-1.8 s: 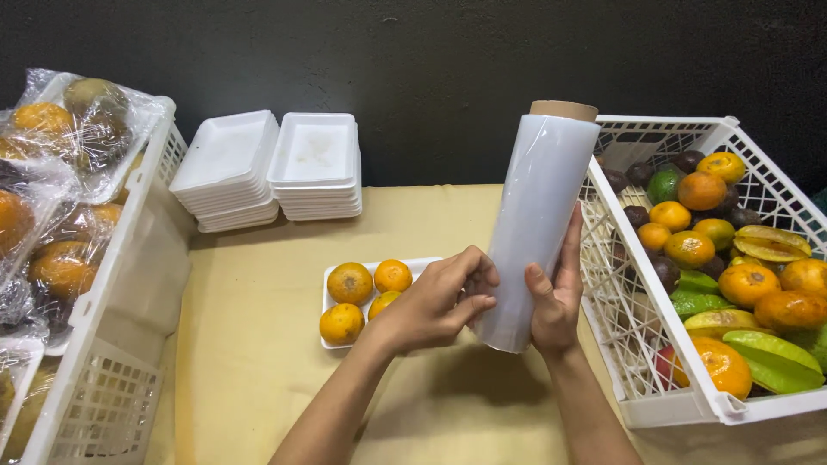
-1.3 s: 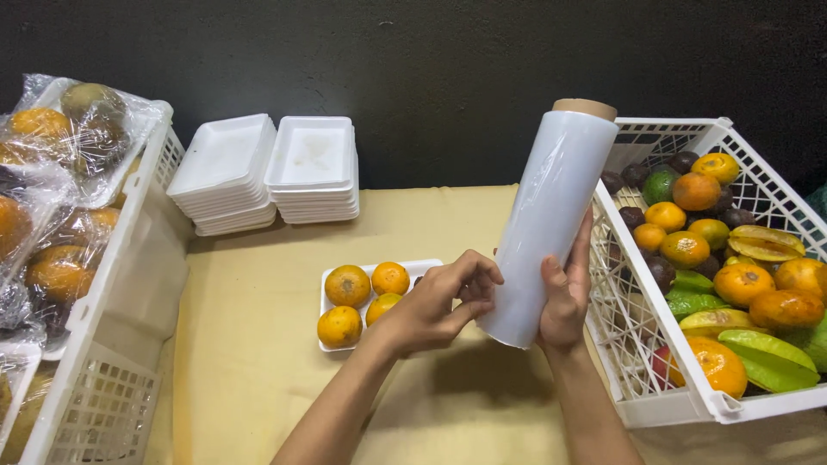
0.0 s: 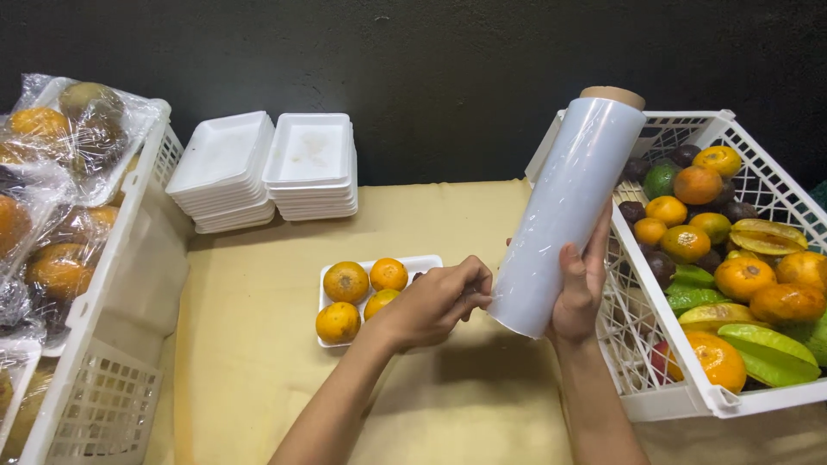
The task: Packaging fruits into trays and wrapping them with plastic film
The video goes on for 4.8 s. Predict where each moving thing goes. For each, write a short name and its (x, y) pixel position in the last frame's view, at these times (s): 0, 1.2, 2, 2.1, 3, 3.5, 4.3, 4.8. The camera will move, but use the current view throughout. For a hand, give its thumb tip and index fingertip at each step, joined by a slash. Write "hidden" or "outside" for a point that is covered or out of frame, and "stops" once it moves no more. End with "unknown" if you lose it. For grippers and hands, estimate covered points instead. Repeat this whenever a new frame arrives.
roll of plastic film: (566, 213) (566, 214) (525, 231) stops
left hand: (486, 298)/(482, 296) (487, 297)/(485, 295) (501, 338)/(497, 310) (492, 335)/(494, 312) (483, 330)/(483, 326) (498, 325)/(502, 328) (498, 325)/(492, 336) (462, 309)/(481, 325)
right hand: (566, 237)/(607, 182) (583, 238)/(620, 190) (551, 235)/(561, 193) (547, 237)/(558, 193) (536, 243)/(553, 193) (559, 238)/(564, 196) (564, 241)/(570, 193) (557, 242)/(561, 196)

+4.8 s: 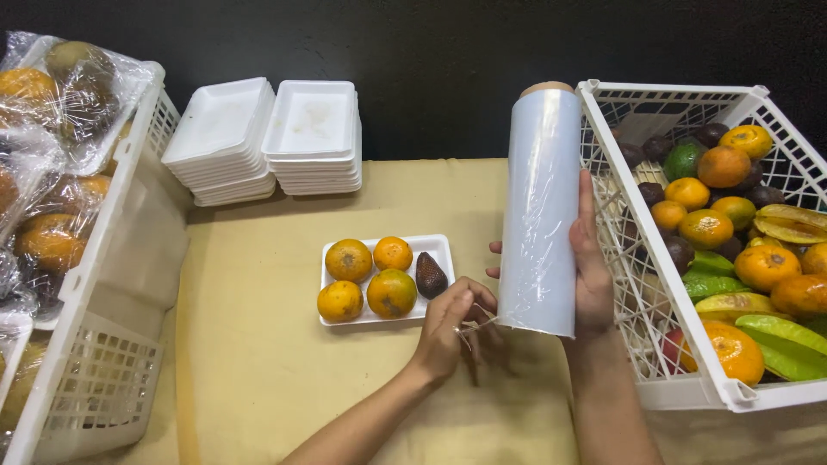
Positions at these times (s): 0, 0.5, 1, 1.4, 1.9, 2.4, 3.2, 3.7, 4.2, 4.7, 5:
roll of plastic film: (541, 212) (533, 212) (521, 213) (519, 227) (514, 238) (516, 251) (515, 258) (514, 266) (516, 263) (508, 260) (517, 266)
left hand: (469, 292)/(489, 308) (493, 311)/(477, 323) (494, 275)/(469, 253) (469, 276)/(466, 274) (467, 255)/(485, 220) (422, 261)/(425, 210) (396, 291)/(410, 238) (412, 265)/(425, 253) (404, 253)/(407, 260) (343, 230)/(352, 237) (346, 235)/(353, 241)
right hand: (577, 224)/(583, 174) (565, 229)/(573, 170) (529, 239)/(573, 177) (536, 231)/(570, 167) (529, 250)/(552, 172) (516, 258)/(544, 174) (503, 269)/(546, 177) (505, 286)/(537, 183) (520, 270)/(539, 177) (490, 257)/(540, 179) (493, 248)/(534, 184)

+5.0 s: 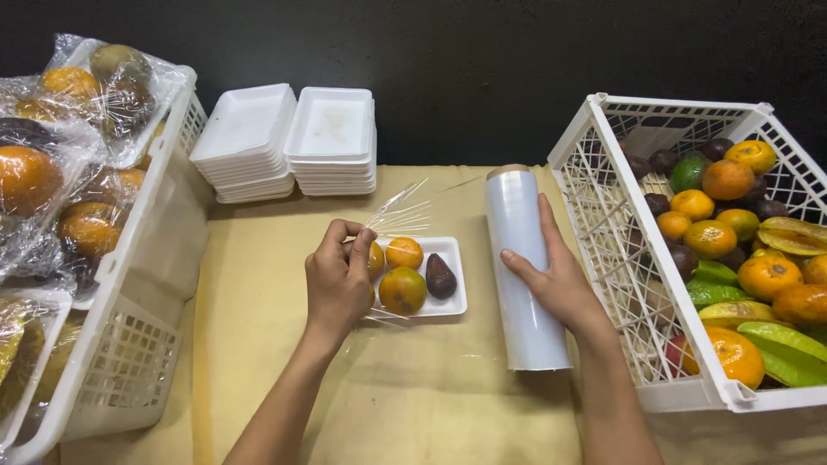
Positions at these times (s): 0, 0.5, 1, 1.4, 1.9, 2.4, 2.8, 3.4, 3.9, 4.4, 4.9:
roll of plastic film: (525, 267) (519, 267) (500, 262) (508, 255) (499, 258) (497, 261) (510, 261) (517, 257) (519, 263) (507, 256) (507, 256)
left hand: (364, 232)/(370, 239) (347, 220)/(354, 225) (313, 210)/(323, 214) (302, 221)/(310, 223) (262, 233)/(272, 236) (244, 238)/(255, 240) (247, 241)/(258, 244) (273, 263)/(271, 266) (290, 270)/(301, 270) (364, 273)/(339, 245) (371, 280)/(336, 257)
right hand: (502, 249)/(543, 190) (505, 253)/(516, 217) (493, 268)/(500, 221) (501, 263)/(506, 225) (494, 263)/(500, 224) (488, 266)/(511, 222) (501, 259)/(511, 224) (519, 256)/(507, 226) (516, 260)/(511, 229) (462, 261)/(463, 223) (438, 278)/(460, 243)

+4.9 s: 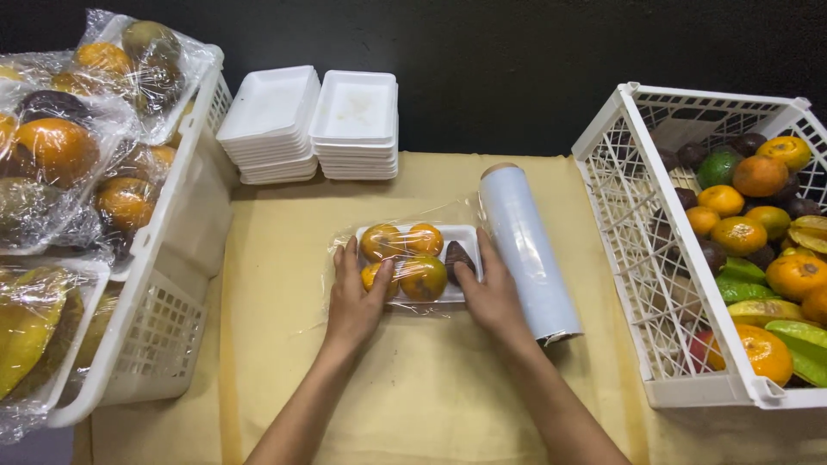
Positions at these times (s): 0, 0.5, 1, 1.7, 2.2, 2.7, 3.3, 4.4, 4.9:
roll of plastic film: (529, 252) (529, 252) (529, 252) (529, 252) (541, 254) (516, 270) (477, 282) stops
white foam tray with four oranges and a dark fruit: (416, 264) (427, 250) (441, 232) (437, 236) (437, 231) (440, 214) (479, 210) (501, 209) (481, 203)
left hand: (393, 263)/(356, 240) (394, 254)/(350, 219) (407, 229)/(377, 186) (398, 240)/(374, 196) (389, 236)/(362, 187) (373, 219)/(347, 168) (406, 219)/(382, 169) (434, 220)/(399, 177) (358, 214)/(395, 180)
right hand: (458, 264)/(480, 230) (496, 265)/(503, 213) (518, 255)/(520, 202) (533, 247)/(539, 196) (540, 242)/(547, 219) (524, 246)/(522, 218) (549, 240)/(519, 213) (596, 179)/(579, 142) (515, 195)/(569, 128)

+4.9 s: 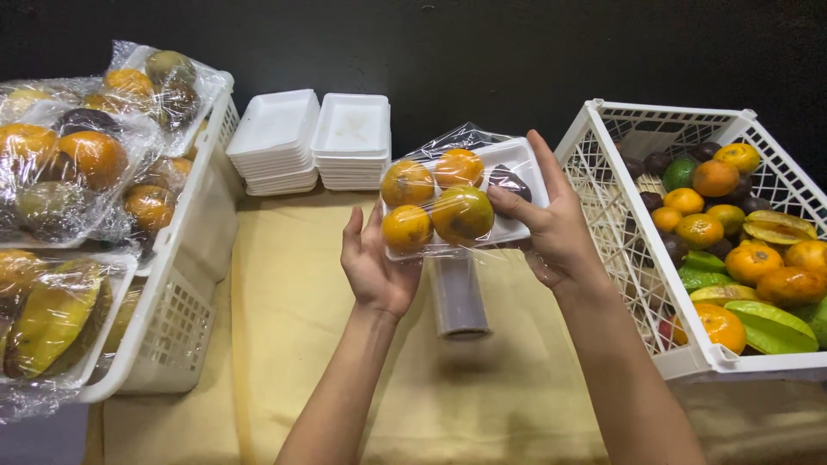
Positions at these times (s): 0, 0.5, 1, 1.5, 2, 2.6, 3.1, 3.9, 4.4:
roll of plastic film: (456, 269) (455, 266) (432, 261) (418, 261) (418, 260) (395, 249) (358, 246) (359, 255) (361, 258)
white foam tray with four oranges and a dark fruit: (465, 198) (468, 199) (510, 205) (537, 211) (552, 216) (549, 223) (494, 248) stops
left hand: (359, 211)/(391, 184) (411, 222)/(423, 212) (423, 241)/(425, 217) (416, 242)/(398, 210) (441, 244)/(404, 206) (411, 232)/(381, 186) (377, 231)/(346, 183) (376, 238)/(349, 199) (376, 241)/(350, 204)
right hand: (493, 188)/(537, 134) (507, 190)/(542, 145) (550, 200)/(581, 156) (581, 208)/(602, 156) (596, 213)/(621, 163) (589, 223)/(616, 166) (518, 238)/(547, 192) (420, 321)/(406, 293) (401, 317)/(402, 319)

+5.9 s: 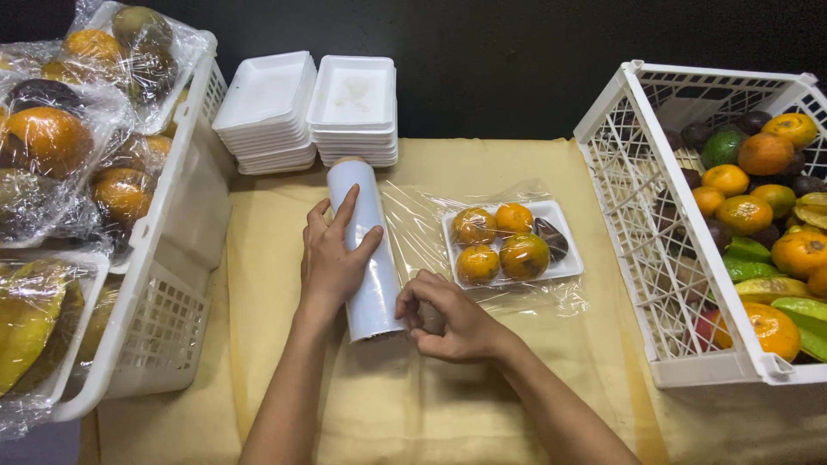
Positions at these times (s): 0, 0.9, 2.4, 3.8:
roll of plastic film: (366, 249) (374, 248) (375, 247) (374, 227)
left hand: (379, 229)/(354, 187) (394, 233)/(372, 189) (401, 231)/(368, 174) (397, 203)/(354, 148)
right hand: (412, 336)/(405, 318) (406, 345)/(411, 327) (390, 352)/(385, 347) (475, 311)/(471, 321)

